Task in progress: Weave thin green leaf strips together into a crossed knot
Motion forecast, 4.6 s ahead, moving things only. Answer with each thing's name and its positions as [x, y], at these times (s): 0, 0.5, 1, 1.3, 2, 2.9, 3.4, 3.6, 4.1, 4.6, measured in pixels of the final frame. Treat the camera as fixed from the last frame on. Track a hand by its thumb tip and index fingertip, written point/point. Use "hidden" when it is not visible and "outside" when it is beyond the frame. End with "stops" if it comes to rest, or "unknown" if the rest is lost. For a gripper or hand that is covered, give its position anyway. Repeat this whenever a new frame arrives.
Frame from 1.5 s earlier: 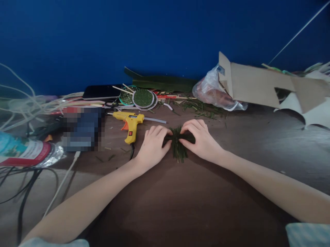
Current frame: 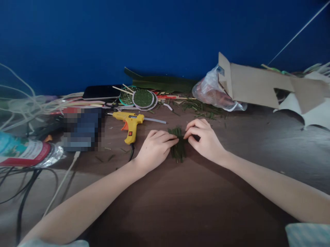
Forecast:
thin green leaf strip: hidden hidden hidden hidden [202, 102] [183, 121] [183, 123] [183, 122] [181, 130] [180, 127]
left hand: [170, 143]/[178, 142] [171, 146]/[179, 144] [172, 147]/[180, 149] [171, 146]/[179, 148] [166, 141]/[175, 144] [168, 139]/[170, 134] [165, 140]/[170, 132] [165, 136]/[168, 132] [167, 135]/[167, 132] [168, 140]/[168, 131]
right hand: [190, 135]/[187, 141] [205, 118]/[198, 117] [207, 114]/[203, 112] [207, 113]/[202, 111] [201, 112]/[204, 109] [189, 124]/[192, 127] [190, 125]/[190, 128] [191, 125]/[191, 128] [188, 133]/[189, 135] [188, 132]/[189, 134]

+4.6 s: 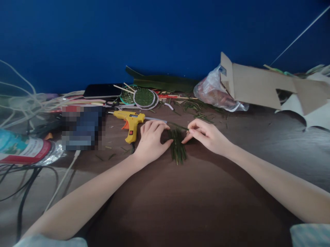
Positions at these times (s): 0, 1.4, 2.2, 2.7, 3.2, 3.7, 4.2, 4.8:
thin green leaf strip: [181, 127] [184, 132] stops
right hand: [189, 131]/[191, 133] [185, 131]/[187, 133] [184, 134]/[187, 135] [186, 131]/[187, 134] [186, 130]/[186, 133] [186, 131]/[183, 133] [188, 132]/[183, 136] [189, 134]/[185, 138]

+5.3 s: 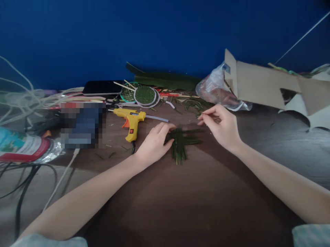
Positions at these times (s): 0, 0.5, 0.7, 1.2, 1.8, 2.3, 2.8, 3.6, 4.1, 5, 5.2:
left hand: [170, 139]/[175, 130] [170, 139]/[175, 131] [170, 139]/[175, 131] [170, 140]/[175, 131] [170, 139]/[176, 133] [171, 139]/[177, 133] [170, 139]/[177, 132] [170, 141]/[175, 136] [173, 138]/[173, 141] stops
right hand: [203, 118]/[202, 118] [202, 123]/[194, 122] [191, 127]/[192, 129] [187, 133]/[191, 135] [187, 128]/[192, 137] [188, 129]/[190, 135] [189, 130]/[194, 136] [188, 129]/[191, 136] [182, 136]/[178, 138] [180, 139]/[177, 132] [180, 139]/[178, 132]

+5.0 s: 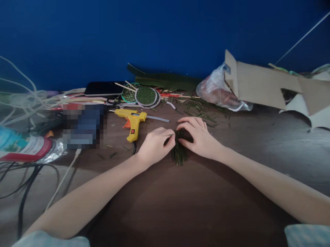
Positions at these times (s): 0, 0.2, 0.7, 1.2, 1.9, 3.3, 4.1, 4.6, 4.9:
right hand: [181, 139]/[178, 132] [181, 139]/[178, 132] [181, 138]/[178, 131] [181, 136]/[178, 132] [180, 136]/[178, 132] [186, 136]/[180, 135] [181, 128]/[184, 130] [186, 136]/[186, 136] [184, 135]/[188, 136]

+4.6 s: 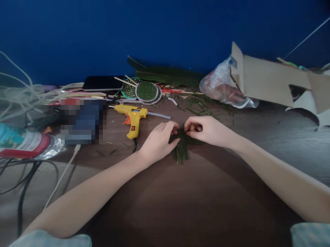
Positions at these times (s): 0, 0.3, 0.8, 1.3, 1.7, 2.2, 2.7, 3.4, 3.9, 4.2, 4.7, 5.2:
right hand: [188, 133]/[188, 133] [186, 132]/[190, 133] [187, 135]/[193, 135] [187, 132]/[193, 135] [186, 134]/[193, 136] [187, 135]/[193, 135] [186, 131]/[193, 135] [187, 117]/[183, 127] [185, 134]/[186, 130] stops

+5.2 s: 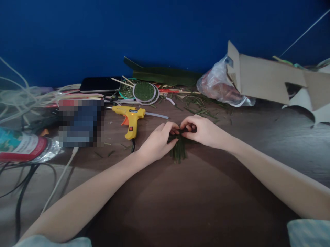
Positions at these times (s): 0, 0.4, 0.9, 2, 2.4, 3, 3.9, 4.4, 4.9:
left hand: [174, 140]/[178, 132] [174, 139]/[178, 132] [173, 140]/[177, 132] [174, 140]/[178, 131] [174, 140]/[180, 128] [173, 139]/[182, 119] [174, 139]/[181, 118] [174, 139]/[182, 115] [173, 139]/[182, 119]
right hand: [184, 134]/[183, 131] [186, 133]/[183, 132] [187, 133]/[185, 133] [183, 135]/[185, 135] [184, 135]/[184, 132] [184, 122]/[181, 120] [182, 136]/[184, 138] [184, 131]/[185, 133] [185, 132]/[185, 131]

